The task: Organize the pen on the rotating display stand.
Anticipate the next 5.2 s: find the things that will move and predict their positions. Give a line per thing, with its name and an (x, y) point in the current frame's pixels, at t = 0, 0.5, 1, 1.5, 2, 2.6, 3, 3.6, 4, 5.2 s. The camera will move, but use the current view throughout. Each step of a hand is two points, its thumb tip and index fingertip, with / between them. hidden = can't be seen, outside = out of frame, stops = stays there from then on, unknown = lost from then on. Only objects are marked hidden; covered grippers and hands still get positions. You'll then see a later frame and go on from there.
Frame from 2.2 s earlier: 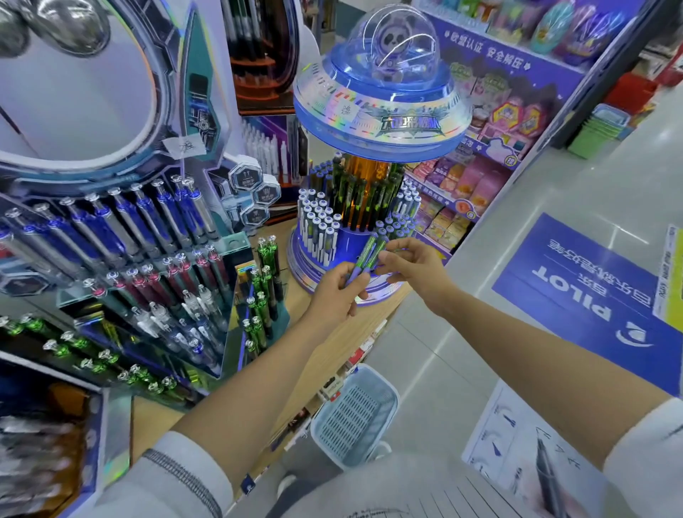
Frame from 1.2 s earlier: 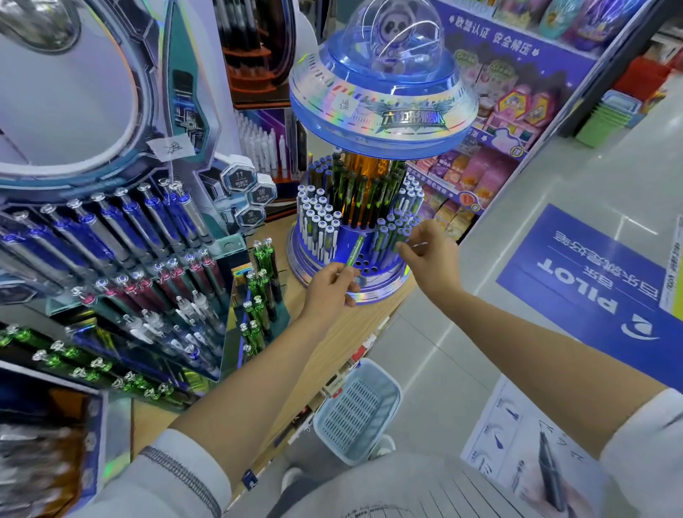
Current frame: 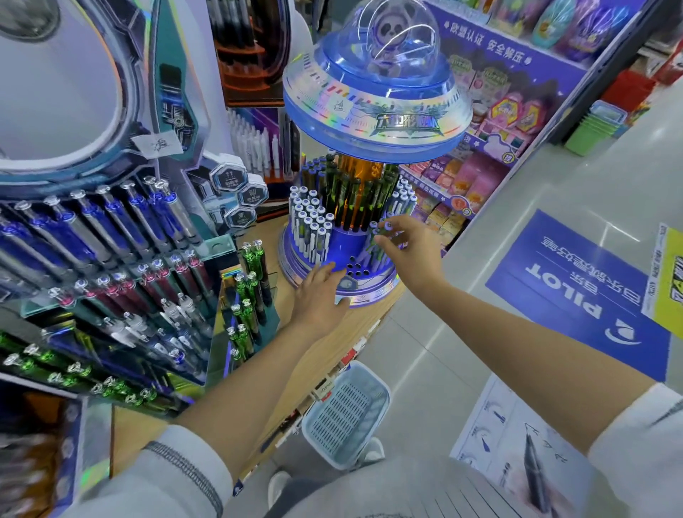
purple and green pen: (372, 246) (363, 243) (363, 241) (362, 240) (361, 243) (358, 244) hidden hidden hidden hidden
left hand: (348, 295)/(343, 266) (341, 290)/(343, 266) (340, 291)/(344, 266) (333, 296)/(339, 264) (333, 296)/(339, 264) (338, 311)/(343, 274) (297, 432)/(300, 403) outside outside outside
right hand: (378, 236)/(381, 229) (368, 231)/(378, 222) (367, 227)/(373, 220) (367, 225)/(372, 217) (365, 233)/(373, 220) (373, 264)/(372, 233) (339, 371)/(325, 351) (201, 516)/(189, 506) outside outside

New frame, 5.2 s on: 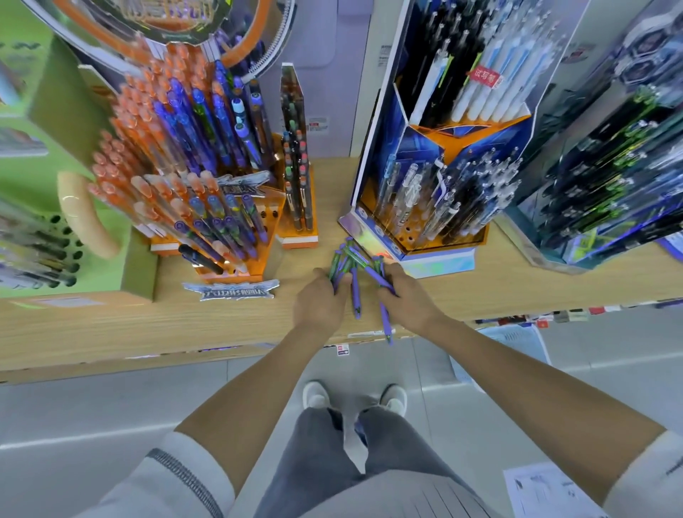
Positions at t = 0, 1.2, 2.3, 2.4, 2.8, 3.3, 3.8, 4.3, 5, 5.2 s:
bunch of purple and green pens: (354, 272) (333, 274) (453, 314) (495, 321) (670, 329) outside outside outside outside outside
purple and green pen: (372, 272) (381, 269) (502, 310) (547, 320) outside outside outside outside outside hidden
left hand: (344, 274)/(329, 286) (345, 296)/(323, 296) (456, 339)/(444, 312) (495, 347)/(489, 317) (675, 356)/(670, 325) outside outside outside outside outside
right hand: (379, 287)/(381, 280) (386, 281)/(383, 288) (505, 335)/(495, 320) (544, 346)/(540, 332) outside outside outside outside outside outside

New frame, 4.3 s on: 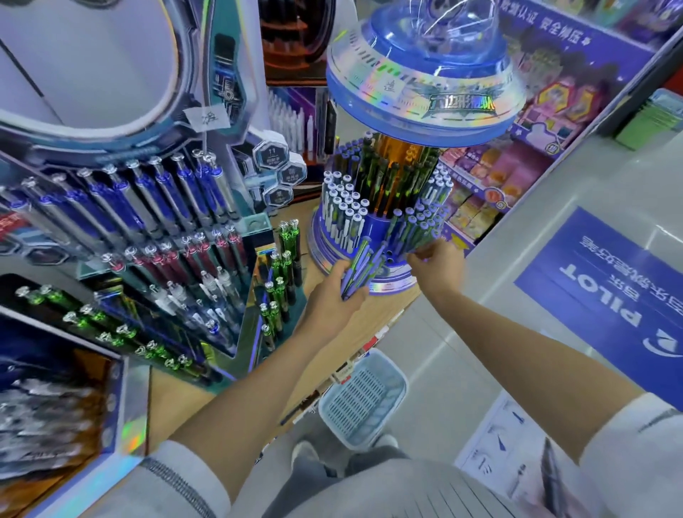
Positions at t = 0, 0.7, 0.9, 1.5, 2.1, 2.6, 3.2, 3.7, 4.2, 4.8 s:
bunch of purple and green pens: (361, 267) (358, 272) (363, 275) (356, 268) (349, 258) (349, 259) (355, 259) (354, 254) (359, 250) (360, 243)
purple and green pen: hidden hidden hidden (431, 232) (412, 232) (402, 237) hidden hidden hidden hidden
left hand: (368, 285)/(362, 271) (366, 286)/(360, 272) (369, 290)/(364, 274) (358, 280)/(358, 273) (352, 273)/(350, 266) (353, 273)/(351, 266) (359, 272)/(359, 267) (353, 267)/(360, 267) (357, 262)/(359, 258) (361, 251)/(366, 258)
right hand: (411, 255)/(414, 255) (405, 253)/(414, 253) (398, 258)/(397, 264) (442, 223)/(465, 218) (423, 214)/(442, 212) (409, 227)/(411, 219) (420, 216)/(432, 203) (416, 227)/(421, 218) (407, 232)/(409, 223) (423, 211)/(423, 210)

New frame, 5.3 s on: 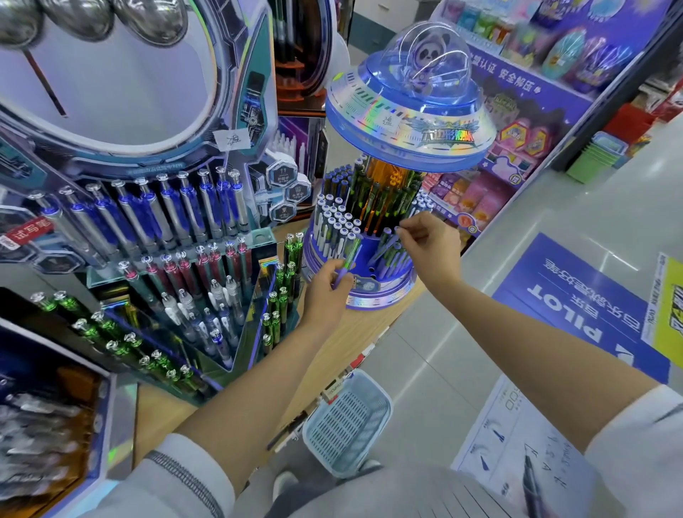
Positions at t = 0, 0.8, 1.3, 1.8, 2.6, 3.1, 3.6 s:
bunch of purple and green pens: (348, 262) (349, 257) (374, 260) (393, 251) hidden hidden hidden
left hand: (348, 272)/(346, 263) (350, 267)/(350, 259) (374, 273)/(378, 264) (368, 303)/(363, 267) (363, 302)/(363, 270) (394, 275)/(395, 231) (382, 287)/(372, 243)
right hand: (402, 230)/(401, 228) (393, 238)/(389, 231) (388, 239)/(389, 234) (402, 241)/(406, 234) (392, 259)/(388, 244) (408, 245)/(415, 218) (410, 267)/(405, 230)

